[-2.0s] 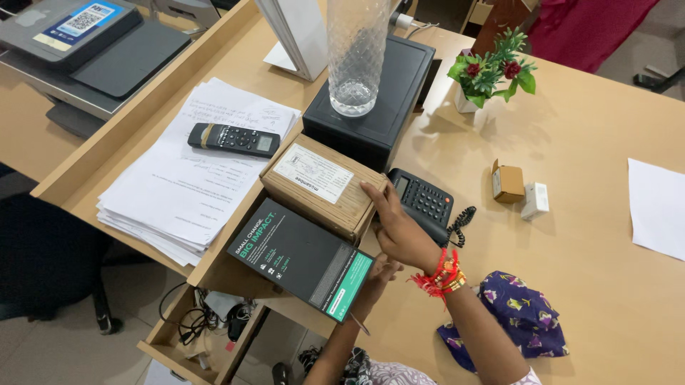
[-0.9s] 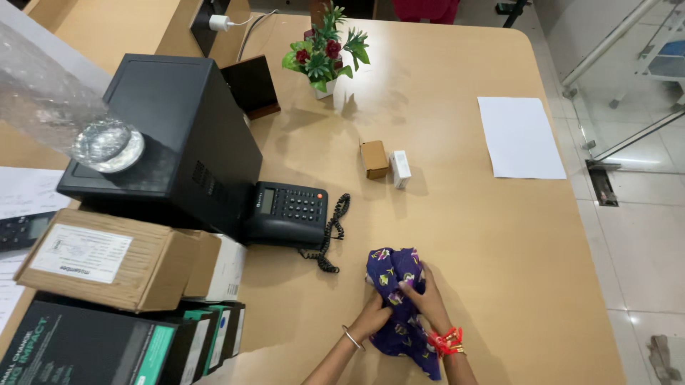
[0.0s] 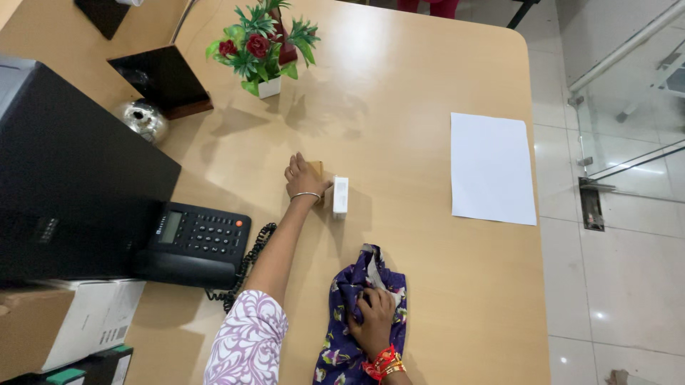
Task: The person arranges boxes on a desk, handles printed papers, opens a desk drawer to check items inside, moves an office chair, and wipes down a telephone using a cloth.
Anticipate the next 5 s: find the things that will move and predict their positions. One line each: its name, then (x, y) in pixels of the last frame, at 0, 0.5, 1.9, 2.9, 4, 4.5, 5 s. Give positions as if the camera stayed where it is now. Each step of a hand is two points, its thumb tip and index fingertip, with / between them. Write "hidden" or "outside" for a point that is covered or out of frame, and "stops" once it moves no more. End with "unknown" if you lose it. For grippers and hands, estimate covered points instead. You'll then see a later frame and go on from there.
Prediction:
purple floral cloth: (359, 315) (358, 334) outside outside outside outside outside
small brown cardboard box: (314, 174) (307, 234) hidden outside (138, 380) (155, 360) (165, 346)
left hand: (331, 182)/(295, 152) (320, 242)/(302, 218) (201, 379)/(220, 354) outside (143, 383)/(166, 349) (171, 373)/(168, 331) (166, 350)/(184, 332)
right hand: (351, 313)/(358, 299) (355, 308)/(363, 293) outside (234, 378)/(231, 354) (242, 362)/(240, 336) (194, 380)/(211, 345) (228, 366)/(232, 340)

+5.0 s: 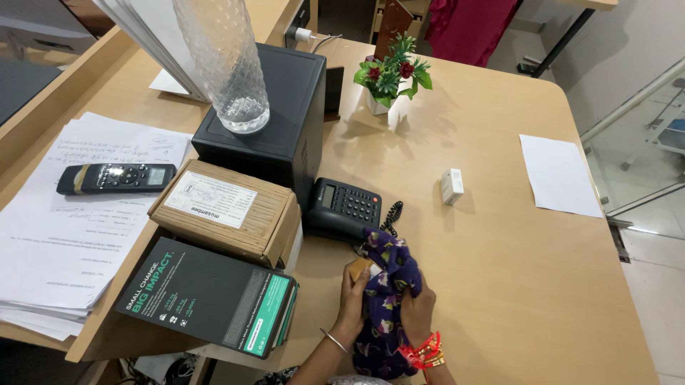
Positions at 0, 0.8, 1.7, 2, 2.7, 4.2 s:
purple floral cloth: (386, 305) (373, 343) (373, 343) (373, 343) (423, 323) (493, 281)
small brown cardboard box: (360, 268) (369, 272) (191, 162) (194, 170) stops
left hand: (366, 268)/(368, 262) (365, 309)/(334, 251) (274, 262)/(219, 224) (302, 283)/(263, 240) (427, 350)/(413, 302) (447, 207)/(449, 179)
right hand: (407, 287)/(404, 270) (368, 305)/(375, 242) (208, 185)/(200, 137) (271, 205)/(269, 170) (456, 316)/(465, 307) (463, 297)/(463, 295)

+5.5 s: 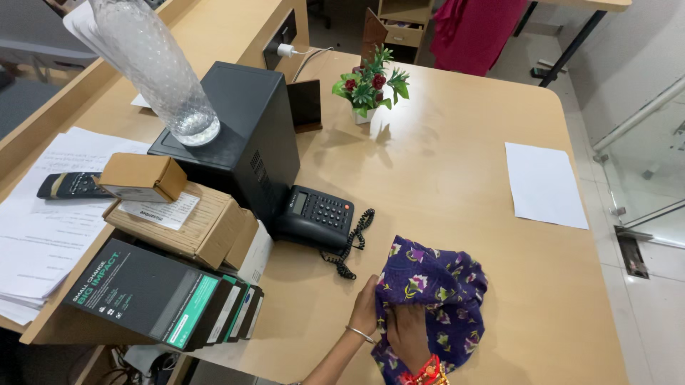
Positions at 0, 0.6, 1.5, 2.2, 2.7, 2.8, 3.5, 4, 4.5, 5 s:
purple floral cloth: (430, 302) (406, 322) (397, 320) (397, 306) (369, 324) (369, 329) (422, 299) stops
small white box: hidden (386, 304) (384, 283) (368, 300) (359, 296) (356, 289) (328, 293) (278, 251) (213, 185) (204, 198)
left hand: (380, 285)/(386, 284) (394, 311)/(381, 303) (387, 287)/(366, 260) (378, 312)/(370, 277) (371, 309)/(361, 274) (364, 299)/(354, 269) (310, 282)/(320, 264) (250, 291)/(227, 252) (242, 272)/(203, 232) (302, 307)/(287, 266)
right hand: (390, 313)/(390, 299) (429, 279)/(415, 283) (395, 294)/(396, 283) (378, 322)/(389, 291) (377, 310)/(384, 289) (373, 309)/(378, 298) (367, 308)/(380, 262) (280, 284)/(276, 221) (203, 206)/(214, 169) (296, 255)/(306, 230)

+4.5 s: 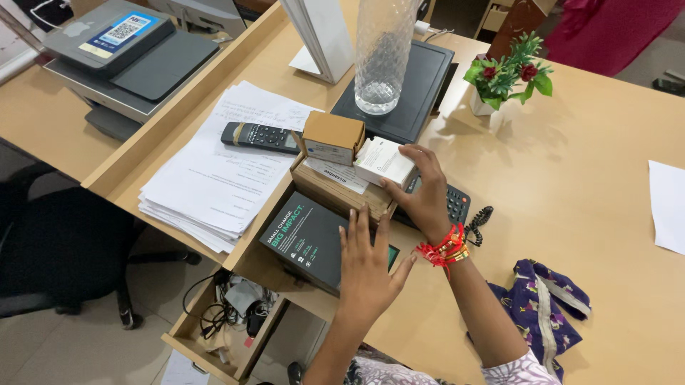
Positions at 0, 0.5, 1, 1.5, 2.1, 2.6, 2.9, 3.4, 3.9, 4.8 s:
small white box: (385, 163) (370, 173) (370, 173) hidden hidden hidden hidden hidden hidden hidden
printed sheet of paper: (669, 209) (669, 209) (669, 209) (669, 209) (669, 209) (669, 209) (669, 209) (669, 209) (669, 209) outside
left hand: (414, 257)/(385, 210) (474, 307)/(465, 263) outside/(552, 381) outside/(570, 374) outside/(591, 355) (606, 373)/(592, 342) outside/(641, 382) outside outside/(657, 349) outside/(679, 346)
right hand: (382, 183)/(403, 148) (450, 250)/(465, 228) outside/(593, 375) outside outside outside outside outside outside outside

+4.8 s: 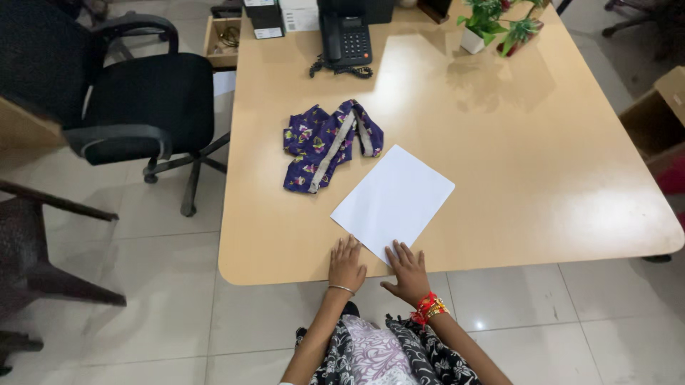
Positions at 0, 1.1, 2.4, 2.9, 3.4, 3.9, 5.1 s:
printed sheet of paper: (393, 202) (270, 274) (164, 186) (109, 149) (104, 101) (116, 74) (5, 29)
left hand: (364, 266)/(357, 242) (254, 263)/(243, 251) (164, 178)/(167, 178) (126, 145)/(130, 143) (115, 111)/(116, 101) (123, 89)/(125, 81) (46, 43)/(54, 6)
right hand: (382, 282)/(387, 246) (320, 250)/(309, 244) (232, 195)/(236, 193) (179, 168)/(186, 166) (168, 124)/(177, 125) (174, 108)/(182, 108) (66, 87)/(80, 79)

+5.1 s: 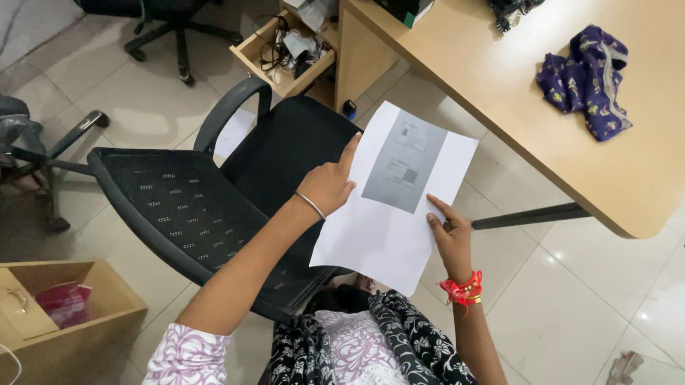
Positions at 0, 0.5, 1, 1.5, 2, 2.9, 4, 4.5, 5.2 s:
printed sheet of paper: (392, 198) (359, 209) (378, 228) (231, 290) (186, 272) (293, 231) (552, 163) (543, 140) outside
black mesh-back office chair: (246, 198) (246, 198) (246, 198) (280, 214) (279, 208) (314, 180) (404, 152) (415, 154) (431, 181)
left hand: (355, 186)/(354, 131) (317, 199)/(320, 131) (195, 232)/(218, 185) (132, 262)/(146, 233) (109, 210)/(110, 206) (174, 133)/(167, 129) (395, 95)/(381, 99) (406, 102)/(396, 98) (242, 44)/(258, 20)
right hand: (429, 217)/(432, 196) (391, 224)/(398, 204) (343, 302)/(358, 285) (200, 294)/(217, 288) (160, 280)/(178, 277) (238, 227)/(272, 225) (494, 181)/(526, 155) (476, 154)/(508, 131) (214, 72)/(212, 47)

